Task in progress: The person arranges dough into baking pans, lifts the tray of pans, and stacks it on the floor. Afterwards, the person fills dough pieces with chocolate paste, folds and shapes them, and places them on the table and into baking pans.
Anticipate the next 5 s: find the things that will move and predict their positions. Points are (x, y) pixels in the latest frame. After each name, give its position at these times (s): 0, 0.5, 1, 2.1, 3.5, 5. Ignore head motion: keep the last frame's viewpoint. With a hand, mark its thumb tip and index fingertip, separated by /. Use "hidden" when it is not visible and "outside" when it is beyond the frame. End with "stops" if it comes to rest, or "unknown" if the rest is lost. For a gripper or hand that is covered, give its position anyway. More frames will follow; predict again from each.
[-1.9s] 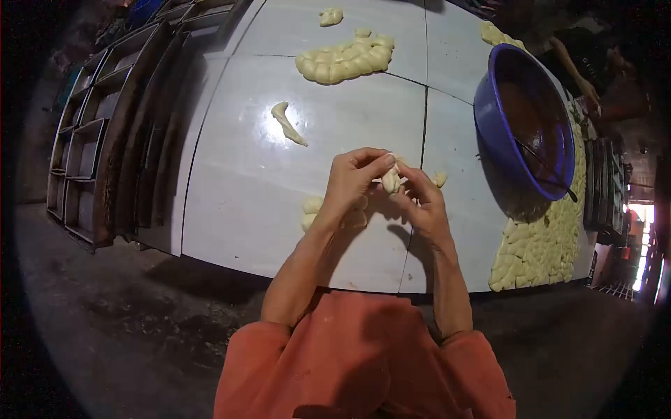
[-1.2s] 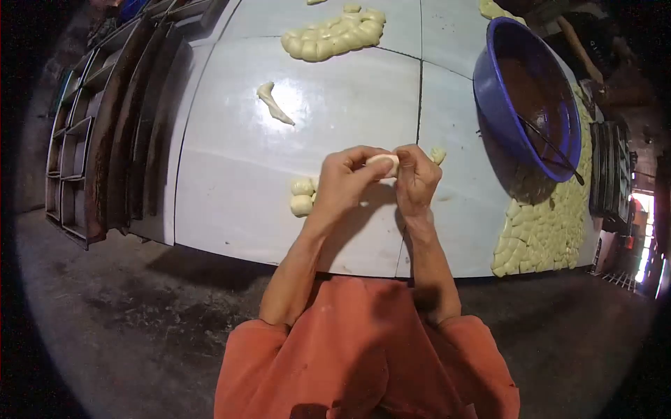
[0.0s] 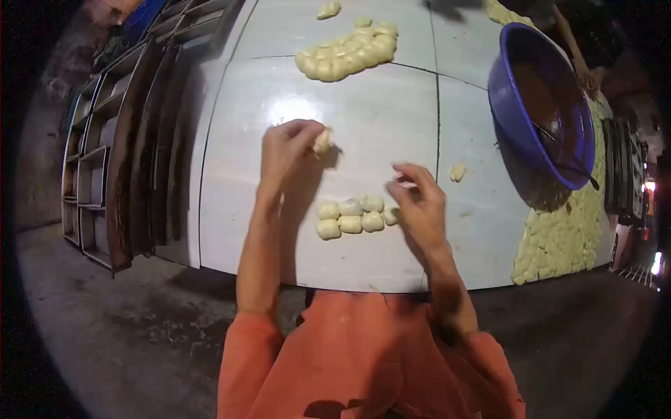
filled dough piece: (323, 140) (393, 186) (471, 185) (517, 147) (409, 182) (385, 209)
left hand: (322, 123)/(325, 126) (384, 168)/(384, 170) (492, 198)/(460, 136) (498, 154)/(501, 154) (403, 173)/(410, 162) (375, 232)/(378, 195)
right hand: (389, 183)/(395, 163) (400, 177)/(399, 169) (484, 171)/(477, 162) (531, 121)/(524, 116) (414, 166)/(417, 164) (389, 229)/(389, 197)

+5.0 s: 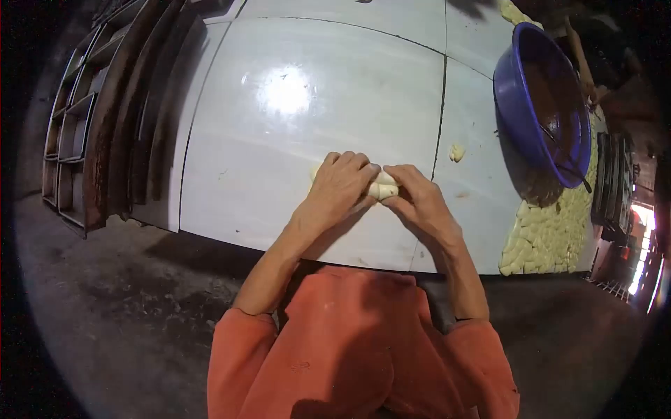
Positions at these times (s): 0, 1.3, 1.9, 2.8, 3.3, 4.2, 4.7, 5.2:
double row of dough balls: (362, 184) (217, 210) (91, 193) (75, 193) stops
large clump of dough pieces: hidden hidden hidden hidden hidden (516, 248) (519, 248) (480, 219)
left hand: (370, 201)/(378, 163) (171, 246)/(159, 217) (78, 207)/(75, 175) (67, 176)/(68, 169) (106, 238)/(116, 226) (526, 235)/(516, 206) (533, 238)/(534, 218) (486, 195)/(491, 173)
right hand: (387, 198)/(389, 166) (198, 231)/(192, 198) (82, 201)/(76, 191) (48, 190)/(68, 158) (279, 143)/(292, 142) (525, 255)/(524, 259) (523, 249)/(527, 252) (503, 231)/(501, 210)

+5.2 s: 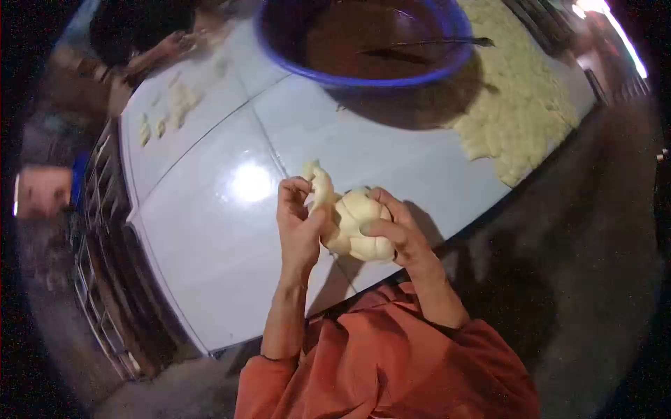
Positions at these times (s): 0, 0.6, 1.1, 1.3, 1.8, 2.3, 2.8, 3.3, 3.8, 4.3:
large clump of dough pieces: (351, 220) (196, 240) stops
elongated clump of dough pieces: hidden hidden (463, 133) (463, 133) (450, 132) (239, 193) (224, 179) (213, 178) stops
left hand: (325, 202)/(308, 182) (189, 273)/(169, 275) (338, 180)/(333, 164) (422, 123)/(404, 103) (443, 123)/(421, 119) (216, 185)/(206, 167) (189, 185)/(166, 174) (442, 182)/(432, 155) (514, 141)/(486, 118) (510, 147)/(499, 142)
right hand: (364, 222)/(361, 196) (209, 217)/(210, 194) (452, 168)/(458, 168) (476, 154)/(484, 159) (456, 139)/(461, 134) (261, 206)/(269, 185) (266, 199)/(271, 189) (523, 184)/(522, 183) (515, 167)/(529, 171) (504, 173)/(507, 172)

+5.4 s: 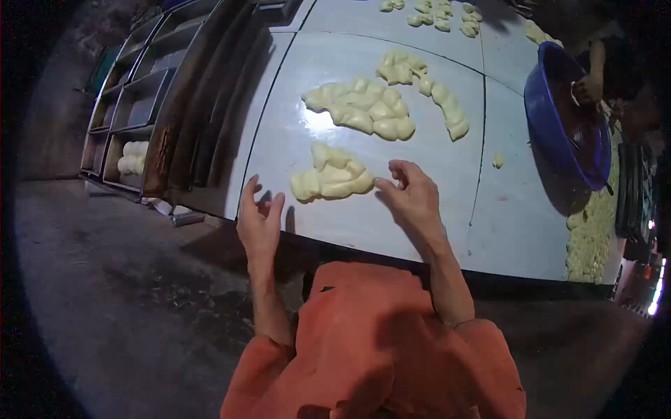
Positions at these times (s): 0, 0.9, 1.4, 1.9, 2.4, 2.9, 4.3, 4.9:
clump of dough pieces: (333, 176) (333, 176) (338, 168) (331, 171) (331, 171) (323, 173) (290, 176) (290, 176)
small dough piece: hidden hidden (384, 168) (399, 177) stops
small dough piece: hidden hidden hidden hidden (403, 129) hidden hidden (373, 159)
small dough piece: hidden hidden hidden hidden hidden hidden (361, 151) (336, 119)
left hand: (283, 194)/(261, 176) (339, 165)/(337, 143) (335, 161)/(339, 141) (322, 161)/(317, 138) (329, 167)/(317, 142) (313, 155)/(309, 141) (299, 161)/(285, 132) (275, 146)/(262, 128)
right hand: (379, 180)/(393, 165) (445, 167)/(456, 151) (382, 167)/(384, 161) (391, 161)/(399, 147) (390, 122)/(403, 106) (328, 149)/(335, 125) (354, 132)/(356, 123) (335, 112)/(331, 100)

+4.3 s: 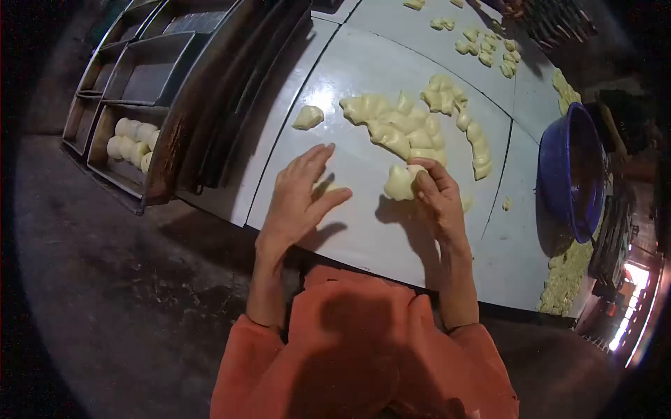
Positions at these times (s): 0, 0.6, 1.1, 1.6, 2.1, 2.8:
small dough piece: (402, 182) (384, 144) (340, 143) stops
left hand: (343, 186)/(331, 149) (305, 155)/(291, 130) (319, 209)/(312, 181) (277, 190)/(282, 182) (286, 190)/(277, 164) (429, 148)/(437, 123)
right hand: (415, 173)/(412, 159) (403, 149)/(396, 130) (332, 202)/(335, 189) (369, 209)/(373, 191) (346, 192)/(350, 175) (455, 152)/(458, 156)

